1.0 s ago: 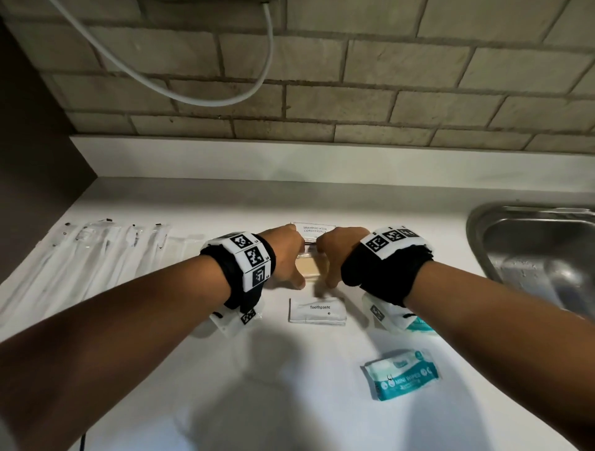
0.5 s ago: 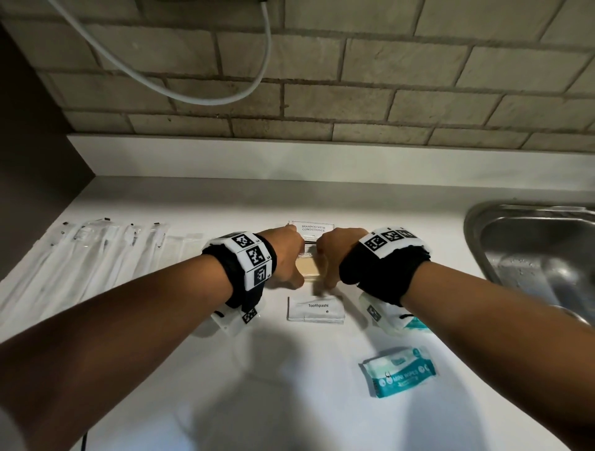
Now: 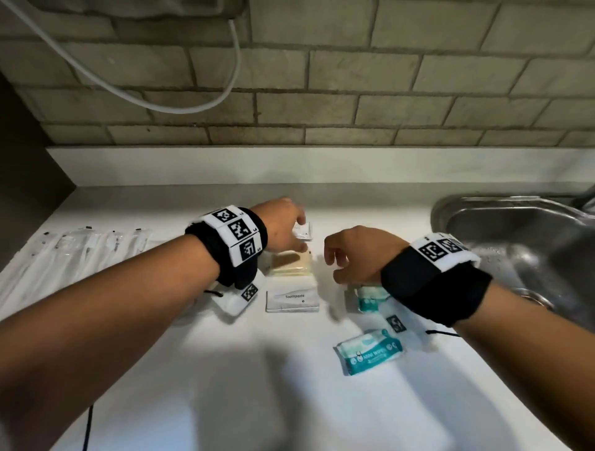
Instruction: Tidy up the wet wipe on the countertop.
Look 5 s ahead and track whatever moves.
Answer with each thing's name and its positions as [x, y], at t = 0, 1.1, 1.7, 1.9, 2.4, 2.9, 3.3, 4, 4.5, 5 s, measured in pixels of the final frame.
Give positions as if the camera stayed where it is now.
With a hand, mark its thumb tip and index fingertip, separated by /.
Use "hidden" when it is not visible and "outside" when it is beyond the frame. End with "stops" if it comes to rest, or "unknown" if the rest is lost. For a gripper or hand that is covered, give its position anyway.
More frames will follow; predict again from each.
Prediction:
teal mini wet wipes pack: [369, 352] [380, 308] [371, 294] [378, 295] stops
teal mini wet wipes pack: [371, 299] [371, 299] [371, 299] [371, 299] [371, 299] [371, 299] [371, 299] [387, 278] [388, 279] [383, 277]
teal mini wet wipes pack: hidden [389, 242] [389, 242] [389, 242] [370, 235] stops
left hand: [309, 248]/[303, 221] [373, 273]/[373, 239] [367, 255]/[366, 226] [336, 207]/[337, 207] [351, 234]/[346, 238] [353, 230]/[349, 238] [358, 266]/[358, 266] [363, 266]/[362, 266] [372, 287]/[368, 284] [372, 286]/[369, 284]
right hand: [335, 275]/[329, 264] [400, 318]/[386, 297] [386, 308]/[377, 280] [379, 225]/[384, 228] [376, 235]/[382, 232] [374, 235]/[387, 236] [384, 264]/[401, 264] [383, 263]/[397, 263] [388, 288]/[405, 278] [383, 288]/[397, 277]

